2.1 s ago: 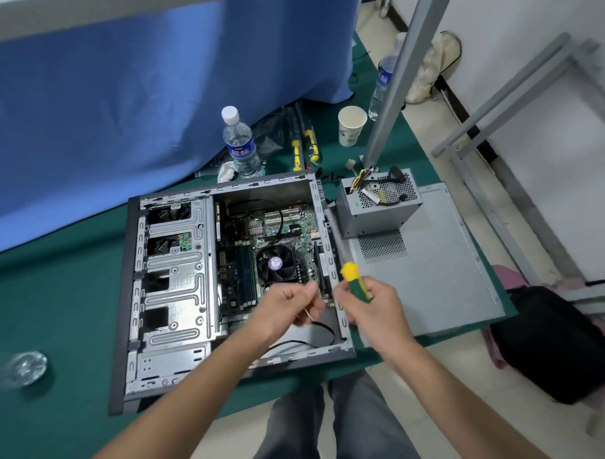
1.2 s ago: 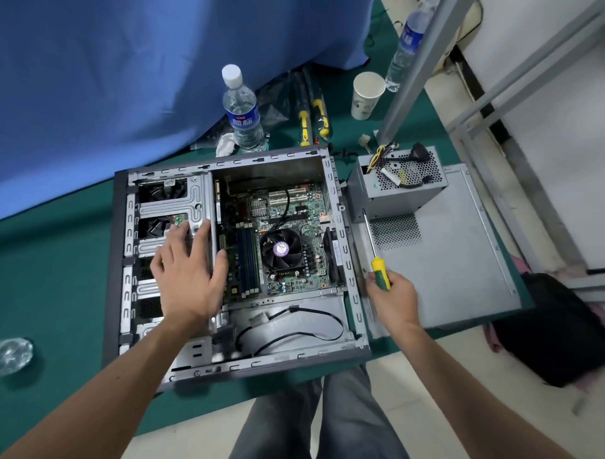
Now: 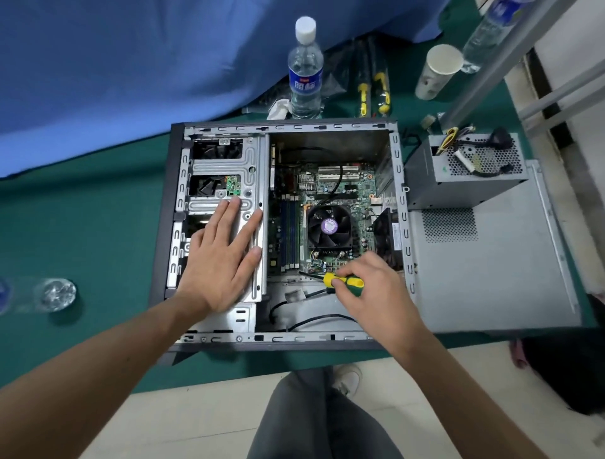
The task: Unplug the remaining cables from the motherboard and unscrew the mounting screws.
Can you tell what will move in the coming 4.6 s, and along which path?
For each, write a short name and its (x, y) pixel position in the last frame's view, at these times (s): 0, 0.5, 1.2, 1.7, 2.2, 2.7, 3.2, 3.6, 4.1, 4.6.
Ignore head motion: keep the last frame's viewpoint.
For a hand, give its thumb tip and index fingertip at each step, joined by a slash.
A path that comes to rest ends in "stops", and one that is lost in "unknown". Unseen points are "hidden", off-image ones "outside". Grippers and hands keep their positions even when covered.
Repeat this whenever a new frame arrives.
yellow and green screwdriver: (334, 280) (318, 272) (297, 260) stops
right hand: (334, 276)/(335, 273) (301, 258)/(312, 265) (291, 266)/(286, 255) (306, 263)/(290, 242) (295, 244)/(311, 231) (313, 249)/(306, 234) (309, 261)/(298, 234) (305, 260)/(297, 227) (294, 243)/(301, 225) (309, 260)/(301, 230)

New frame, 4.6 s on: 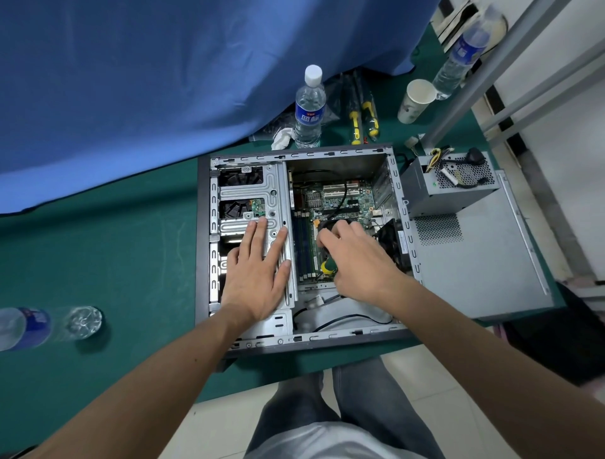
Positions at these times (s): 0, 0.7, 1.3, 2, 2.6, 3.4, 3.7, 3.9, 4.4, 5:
yellow and green screwdriver: (327, 268) (327, 269) (334, 273) (356, 278) (346, 281) (373, 281) (397, 272) (406, 269) (433, 290) (473, 255)
left hand: (285, 256)/(278, 225) (285, 257)/(278, 225) (285, 257)/(278, 225) (285, 257)/(278, 225) (285, 257)/(279, 226) (287, 258)/(281, 226) (327, 278)/(325, 230) (332, 264)/(335, 250) (378, 266)/(383, 319) (353, 237)/(343, 247)
right hand: (334, 268)/(325, 242) (324, 275)/(318, 247) (332, 276)/(327, 259) (363, 274)/(360, 271) (351, 276)/(349, 270) (388, 271)/(383, 273) (422, 258)/(417, 261) (434, 257)/(430, 260) (409, 317)/(401, 298) (443, 265)/(442, 262)

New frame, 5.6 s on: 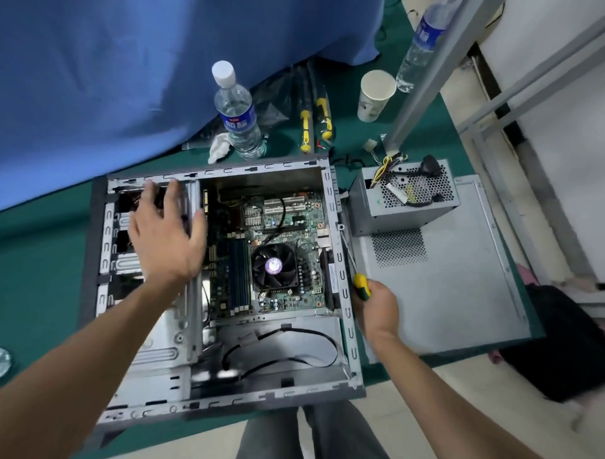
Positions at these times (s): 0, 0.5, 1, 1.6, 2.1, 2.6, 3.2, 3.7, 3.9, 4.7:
yellow and green screwdriver: (360, 283) (381, 283) (294, 234) (263, 216) (260, 215) (258, 213) (234, 208) (228, 210) (232, 213) (225, 211)
left hand: (198, 208)/(171, 181) (201, 210)/(172, 181) (195, 209)/(167, 177) (195, 176)/(184, 167) (194, 175)/(184, 169) (195, 175)/(185, 169) (195, 176)/(186, 170) (194, 175)/(186, 167) (183, 185)/(178, 160) (186, 209)/(176, 179)
right hand: (362, 291)/(356, 291) (368, 288)/(369, 290) (292, 247)/(293, 227) (263, 209)/(267, 206) (260, 208)/(263, 205) (253, 206)/(257, 203) (234, 177)/(243, 183) (224, 214)/(215, 197) (210, 188)/(234, 175) (227, 209)/(209, 198)

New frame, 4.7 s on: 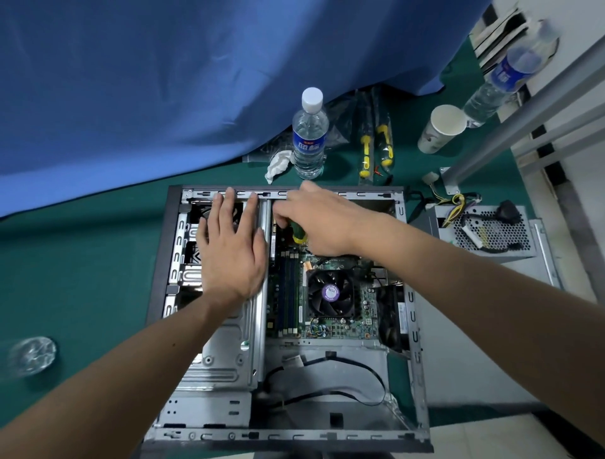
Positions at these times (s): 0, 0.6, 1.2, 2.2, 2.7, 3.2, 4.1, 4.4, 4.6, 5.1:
yellow and green screwdriver: (299, 236) (303, 234) (302, 232) (302, 232) (303, 231) (304, 229) (330, 233) (331, 235) (332, 239) (329, 234)
right hand: (302, 234)/(285, 221) (297, 211)/(297, 203) (303, 233)/(293, 209) (307, 229)/(290, 216) (294, 219)/(302, 202) (313, 223)/(292, 215) (336, 224)/(340, 213) (335, 237)/(325, 213) (334, 221)/(340, 214) (338, 235)/(328, 219)

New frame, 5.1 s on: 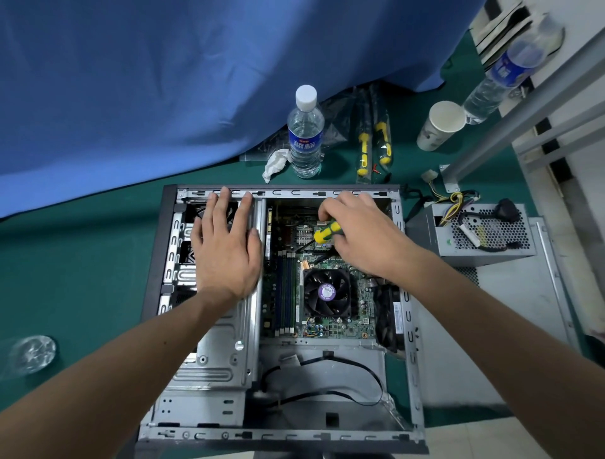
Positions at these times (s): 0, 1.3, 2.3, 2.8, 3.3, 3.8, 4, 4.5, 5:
yellow and green screwdriver: (324, 234) (350, 240) (379, 289) (397, 356) (480, 349) (418, 347) (412, 336) (458, 329) (374, 264)
black motherboard cable: hidden (339, 234) (339, 234) (339, 234) (339, 234) (339, 234) (339, 234) (339, 234) (327, 251)
left hand: (251, 227)/(243, 195) (251, 228)/(244, 196) (280, 269)/(285, 272) (353, 333)/(348, 370) (318, 317)/(298, 284) (275, 309)/(256, 258) (276, 310)/(258, 258) (280, 307)/(261, 259) (308, 253)/(302, 220)
right hand: (333, 234)/(323, 219) (369, 233)/(365, 225) (408, 312)/(404, 304) (349, 361)/(354, 357) (432, 349)/(437, 351) (405, 354)/(407, 361) (411, 344)/(407, 350) (442, 350)/(445, 332) (376, 273)/(383, 257)

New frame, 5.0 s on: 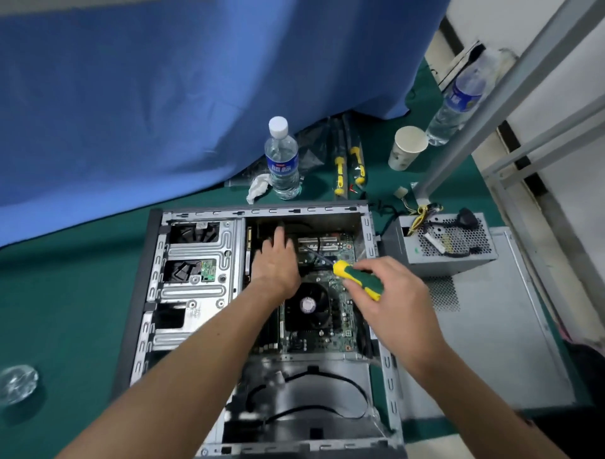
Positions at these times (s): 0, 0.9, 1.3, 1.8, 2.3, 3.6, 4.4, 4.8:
yellow and green screwdriver: (344, 271) (307, 241) (301, 240) (296, 236) (266, 220) (284, 227) (277, 230) hidden
left hand: (289, 268)/(283, 237) (244, 228)/(226, 198) (242, 230)/(225, 201) (242, 230)/(225, 201) (242, 230)/(225, 201) (232, 263)/(223, 230) stops
right hand: (346, 279)/(352, 264) (307, 240)/(310, 232) (302, 239)/(305, 232) (293, 234)/(297, 228) (262, 221)/(266, 214) (279, 220)/(281, 205) (277, 230)/(276, 215) (264, 228)/(281, 218)

